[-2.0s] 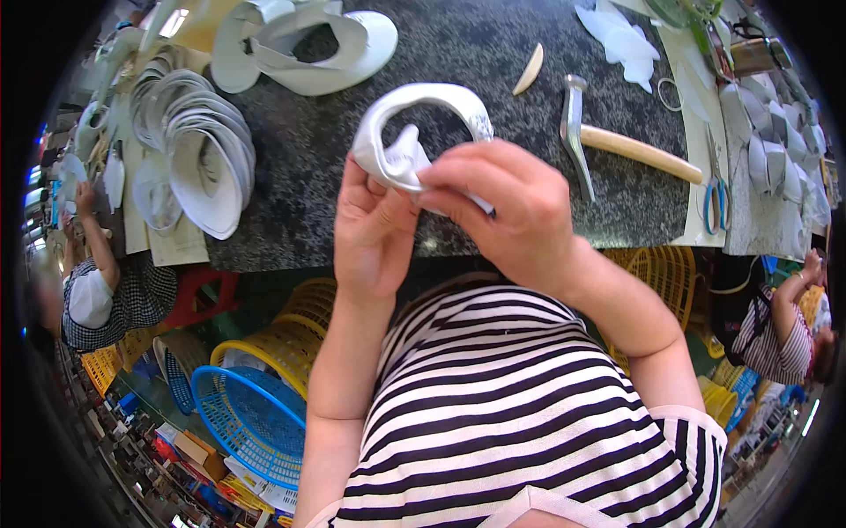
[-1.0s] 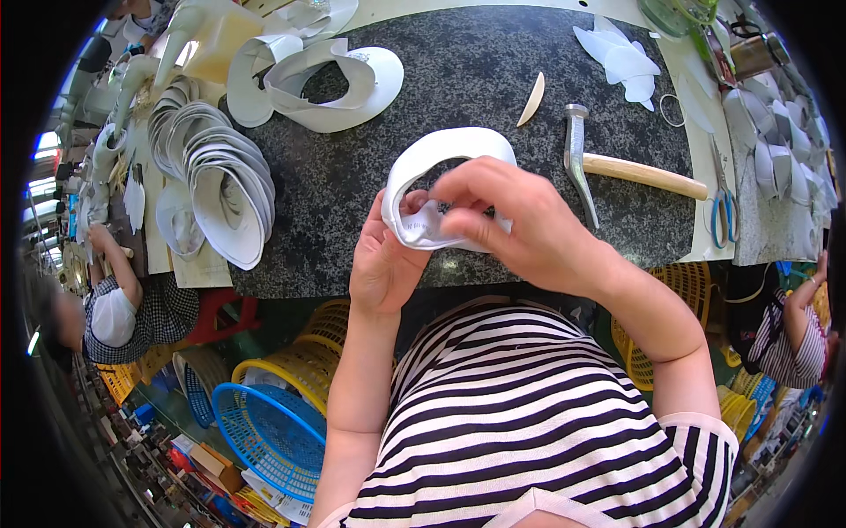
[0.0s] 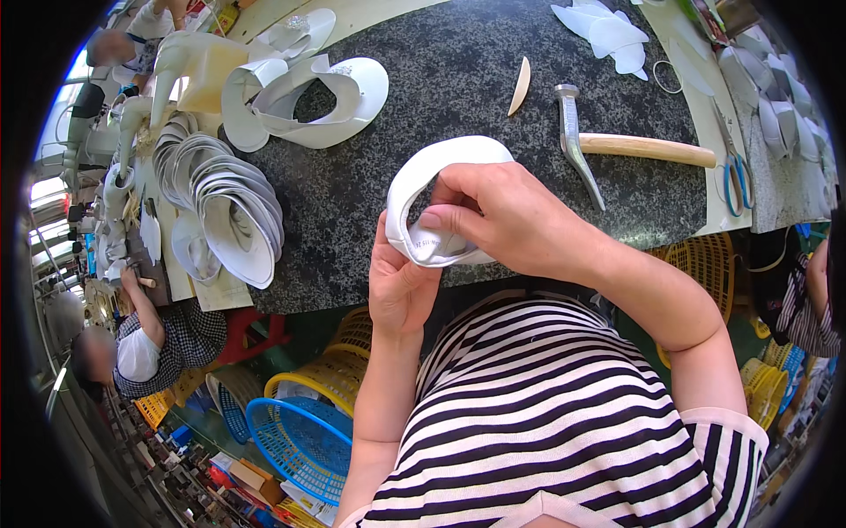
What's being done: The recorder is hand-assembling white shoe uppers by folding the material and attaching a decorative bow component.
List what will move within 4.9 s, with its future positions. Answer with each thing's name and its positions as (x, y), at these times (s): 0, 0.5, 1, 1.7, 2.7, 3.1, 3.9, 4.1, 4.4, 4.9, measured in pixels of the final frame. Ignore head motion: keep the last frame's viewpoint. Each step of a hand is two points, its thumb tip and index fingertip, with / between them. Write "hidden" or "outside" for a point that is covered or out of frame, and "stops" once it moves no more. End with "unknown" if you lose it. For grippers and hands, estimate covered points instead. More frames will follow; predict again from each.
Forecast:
white shoe upper with bow: (442, 195) (434, 189) (447, 186) (433, 167) (423, 189) (429, 179) (434, 204) (434, 192) (441, 188) (446, 192)
left hand: (421, 269)/(397, 200) (420, 263)/(391, 200) (430, 262)/(396, 211) (440, 235)/(441, 203) (441, 230)/(435, 195) (442, 221)/(447, 196) (437, 226)/(445, 202) (446, 217)/(449, 192) (448, 211)/(455, 186) (443, 221)/(452, 191)
right hand: (431, 222)/(446, 214) (437, 249)/(438, 219) (445, 269)/(450, 253) (495, 212)/(476, 195) (512, 227)/(499, 210) (503, 221)/(487, 199) (492, 228)/(477, 207) (493, 222)/(478, 203) (499, 209)/(485, 203) (492, 208)/(484, 197)

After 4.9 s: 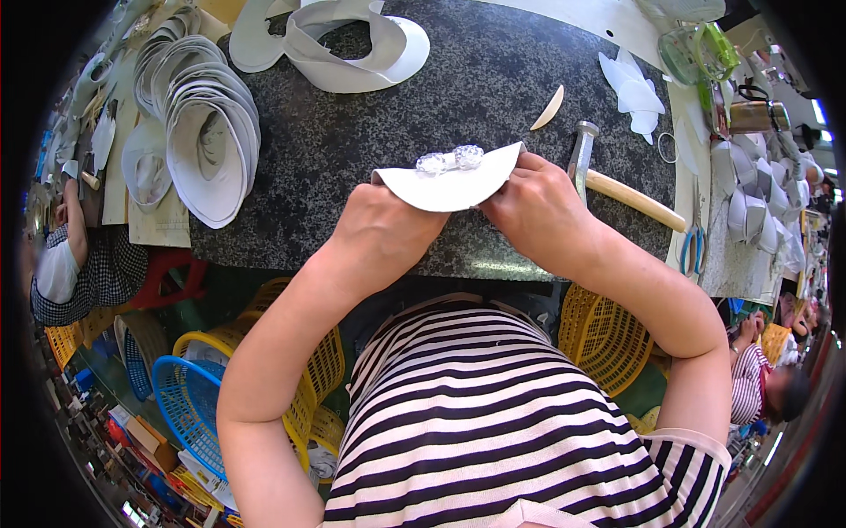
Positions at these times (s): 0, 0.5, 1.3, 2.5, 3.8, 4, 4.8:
white shoe upper with bow: (447, 180) (419, 155) (406, 176) (421, 170) (414, 191) (412, 163) (407, 157)
left hand: (435, 207)/(453, 181) (417, 207)/(430, 171) (413, 218)/(416, 204) (412, 224)/(425, 201) (412, 215)/(417, 205) (404, 202)/(410, 188) (403, 193)/(413, 177)
right hand: (488, 209)/(482, 196) (487, 243)/(483, 228) (493, 236)/(483, 216) (478, 234)/(451, 190) (486, 234)/(464, 206) (482, 230)/(439, 200) (465, 238)/(449, 207)

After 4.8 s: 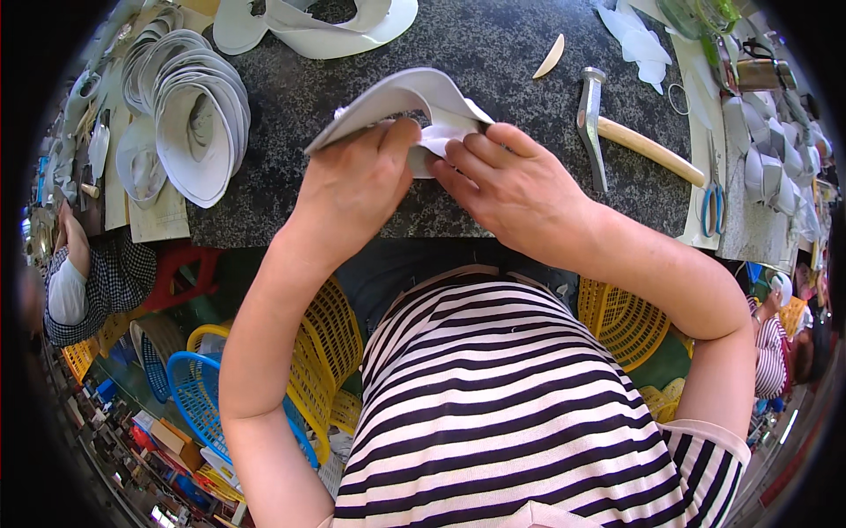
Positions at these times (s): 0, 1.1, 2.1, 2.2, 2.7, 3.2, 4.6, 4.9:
white shoe upper with bow: (403, 112) (419, 165) (452, 134) (459, 128) (456, 126) (454, 125) (417, 139) (421, 142)
left hand: (402, 151)/(411, 132) (425, 180)/(438, 152) (464, 157)/(479, 112) (466, 153)/(480, 111) (463, 152)/(479, 110) (459, 154)/(476, 111) (433, 175)/(437, 157) (441, 168)/(447, 151)
right hand: (473, 195)/(453, 163) (484, 183)/(459, 150) (495, 184)/(483, 161) (495, 181)/(484, 158) (489, 170)/(488, 164) (491, 170)/(475, 147) (487, 188)/(469, 168) (483, 190)/(467, 163)

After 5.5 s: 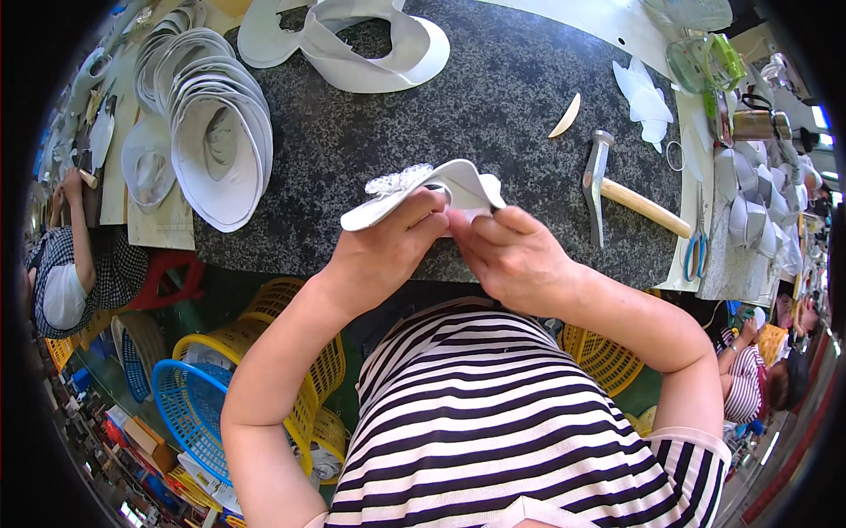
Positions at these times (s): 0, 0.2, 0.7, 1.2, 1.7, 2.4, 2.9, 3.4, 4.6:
white shoe upper with bow: (426, 190) (420, 202) (415, 181) (425, 177) (442, 165) (454, 165) (429, 180) (422, 183) (443, 173)
left hand: (430, 238)/(441, 218) (418, 241)/(430, 207) (417, 240)/(421, 208) (416, 237)/(426, 213) (425, 230)/(436, 211) (439, 225)/(445, 200) (420, 242)/(436, 214) (407, 252)/(421, 225) (431, 236)/(434, 210)
right hand: (485, 264)/(470, 230) (477, 263)/(456, 233) (475, 246)/(458, 218) (476, 247)/(467, 227) (480, 229)/(457, 196) (487, 230)/(470, 204) (479, 250)/(465, 216) (467, 255)/(461, 226) (483, 237)/(455, 198)

